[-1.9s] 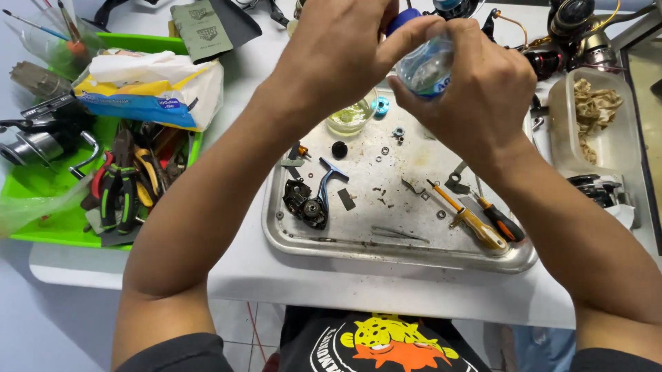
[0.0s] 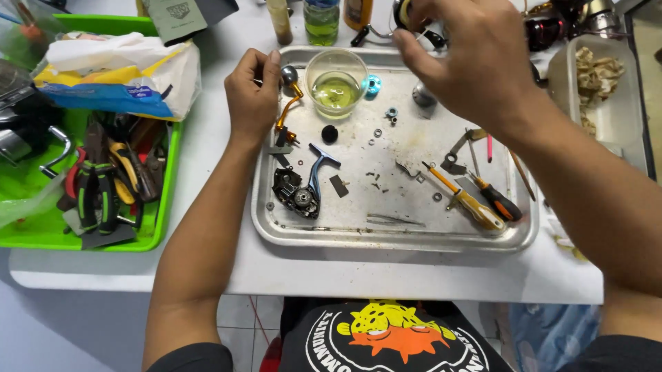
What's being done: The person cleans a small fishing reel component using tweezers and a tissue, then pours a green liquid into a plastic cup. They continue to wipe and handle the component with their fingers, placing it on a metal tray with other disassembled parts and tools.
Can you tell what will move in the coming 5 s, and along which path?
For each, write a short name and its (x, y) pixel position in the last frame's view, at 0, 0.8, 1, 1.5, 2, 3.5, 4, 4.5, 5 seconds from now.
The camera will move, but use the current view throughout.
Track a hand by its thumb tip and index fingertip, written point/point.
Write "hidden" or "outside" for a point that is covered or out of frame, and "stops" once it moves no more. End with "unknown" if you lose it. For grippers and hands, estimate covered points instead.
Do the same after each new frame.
stained white tissue: (559, 229) (595, 223) (614, 223) outside (574, 82) (543, 74) stops
left hand: (277, 54)/(276, 77) (284, 53)/(280, 71) (284, 55)/(280, 70) (285, 56)/(282, 69) (289, 58)/(284, 70) (292, 71)/(292, 60) (296, 81)/(302, 64) (320, 77)/(312, 77) (333, 96)/(327, 100)
right hand: (418, 43)/(435, 53) (570, 239)/(609, 200) (597, 233)/(619, 205) (657, 177)/outside (549, 96)/(561, 69) (443, 144)/(446, 131) (403, 177)/(398, 161) (390, 179)/(385, 165) (385, 173)/(384, 165)

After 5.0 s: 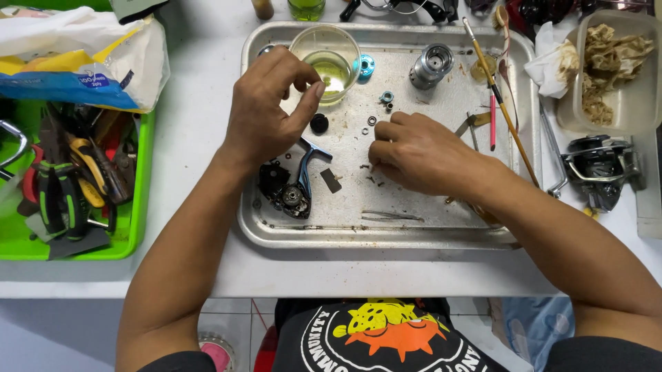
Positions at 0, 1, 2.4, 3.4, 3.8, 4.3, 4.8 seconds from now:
worn brownish sandpaper piece: (480, 120) hidden (488, 114) (493, 84) (455, 116) stops
narrow dark sandpaper strip: (462, 128) (462, 133) (476, 141) (476, 141) (476, 141) (469, 130) (463, 132)
tiny metal reel component: hidden (373, 115) (369, 119) (377, 138) (369, 127) (355, 111) (355, 111)
left hand: (321, 85)/(314, 90) (371, 119)/(368, 124) (365, 121)/(364, 131) (370, 136)/(374, 141) (362, 122)/(362, 130) (350, 109)/(349, 116) (349, 109)/(349, 117)
right hand: (380, 167)/(379, 158) (473, 138)/(473, 123) (489, 119)/(493, 109) (490, 92)/(494, 83) (462, 123)/(462, 103) (485, 144)/(486, 132) (479, 145)/(477, 142)

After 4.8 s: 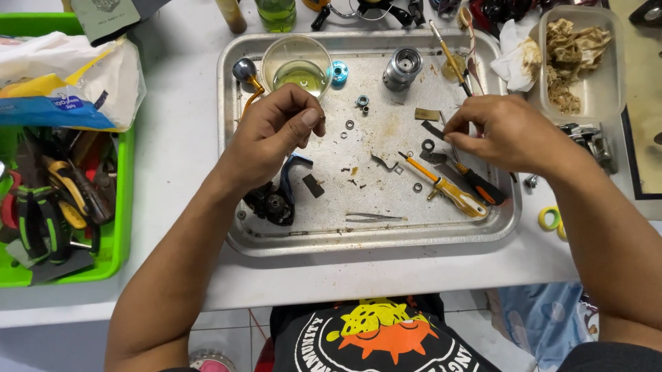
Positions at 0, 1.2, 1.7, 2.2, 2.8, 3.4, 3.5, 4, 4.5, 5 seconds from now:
worn brownish sandpaper piece: (427, 114) (427, 114) (427, 114) (427, 114) (427, 114) (442, 94) (451, 84) (406, 93) (389, 98) (385, 102)
small dark sandpaper scrap: (435, 157) (435, 157) (435, 157) (457, 132) (565, 95) stops
tiny metal reel component: (322, 116) (326, 119) (325, 120) (325, 119) (324, 119) hidden hidden hidden (368, 98) (375, 108)
left hand: (315, 114)/(318, 122) (321, 118)/(322, 126) (321, 119)/(321, 127) (318, 117)/(320, 125) (319, 118)/(320, 125) (304, 108)/(305, 116) (297, 98)/(297, 113) (316, 52)/(315, 60) (362, 98)/(363, 105) (367, 108)/(375, 120)
right hand: (450, 141)/(449, 138) (451, 135)/(445, 135) (439, 143)/(444, 127) (468, 141)/(471, 135) (456, 112)/(457, 94) (455, 104)/(458, 97) (464, 94)/(466, 78) (415, 98)/(407, 90) (394, 102)/(398, 94) (403, 108)/(392, 105)

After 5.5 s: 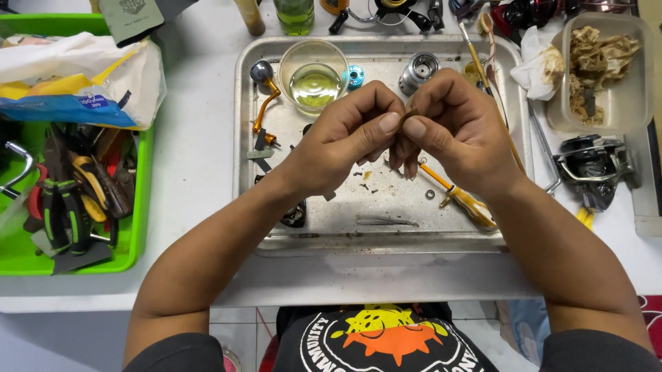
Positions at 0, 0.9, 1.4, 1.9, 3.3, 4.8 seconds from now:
worn brownish sandpaper piece: (408, 114) (406, 112) (404, 112) (406, 116) (403, 112) (424, 112)
right hand: (410, 125)/(420, 118) (409, 121)/(419, 116) (408, 123)/(418, 120) (410, 125)/(420, 120) (404, 119)/(416, 121) (429, 98)/(423, 102)

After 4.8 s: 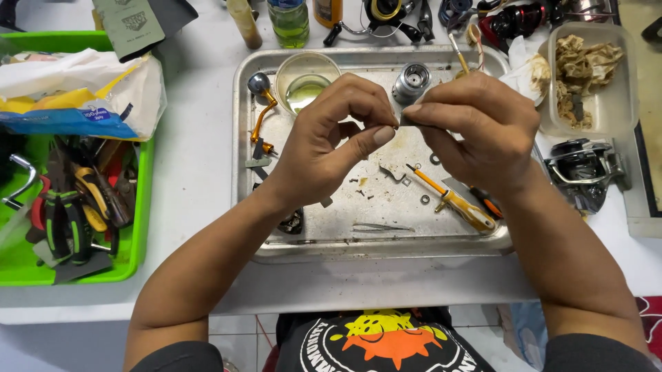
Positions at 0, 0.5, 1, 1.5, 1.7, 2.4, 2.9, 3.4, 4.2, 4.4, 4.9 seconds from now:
worn brownish sandpaper piece: (411, 120) (403, 123) (404, 125) (537, 122) (584, 121) stops
dark rectangular sandpaper piece: (326, 202) (326, 202) (326, 202) (326, 202) (326, 202) (340, 180) (406, 132) (410, 125) (421, 136) (421, 140) (419, 144)
tiny metal reel component: (397, 127) (388, 128) (393, 135) (337, 87) (330, 79) (341, 94) (380, 134) (399, 153) (410, 155) (404, 151) (401, 151)
left hand: (390, 129)/(388, 128) (381, 133)/(379, 127) (386, 138)/(384, 137) (336, 88)/(331, 87) (326, 82)/(322, 82) (338, 98)/(334, 97) (372, 134)/(376, 133) (393, 153)/(395, 151) (403, 160)/(404, 155) (401, 156)/(397, 154) (397, 158)/(391, 152)
right hand: (417, 107)/(412, 111) (420, 117)/(425, 102) (418, 131)/(405, 123) (568, 57)/(604, 20) (370, 176)/(360, 158) (343, 188)/(343, 174) (416, 141)/(418, 130) (425, 144)/(415, 140) (416, 133)/(415, 137) (425, 122)/(437, 79) (428, 151)/(415, 127)

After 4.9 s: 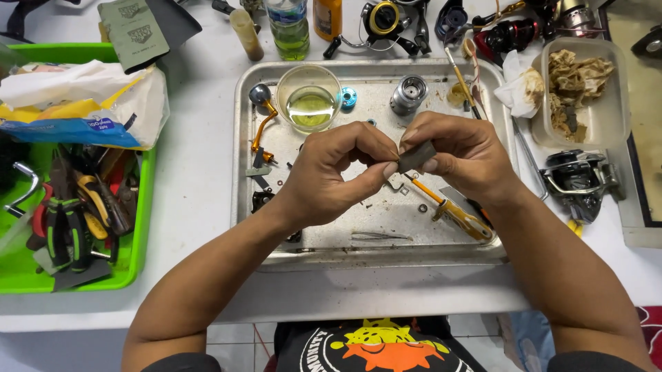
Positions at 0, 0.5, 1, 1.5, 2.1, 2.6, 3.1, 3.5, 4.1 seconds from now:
dark rectangular sandpaper piece: (416, 157) (420, 160) (410, 167) (410, 169) (405, 160) (405, 156) (423, 147) (407, 155) (405, 152)
left hand: (395, 170)/(389, 164) (399, 166)/(405, 162) (401, 166)/(407, 163) (401, 167)/(405, 165) (401, 168)/(406, 170) (399, 162)/(406, 166) (394, 157)/(399, 159) (401, 163)/(403, 162) (400, 164)/(403, 164)
right hand: (425, 163)/(412, 140) (426, 157)/(436, 144) (411, 162)/(412, 150) (410, 162)/(412, 152) (407, 160)/(411, 148) (401, 155)/(406, 145) (428, 144)/(437, 138) (408, 161)/(419, 150) (407, 158)/(418, 147)

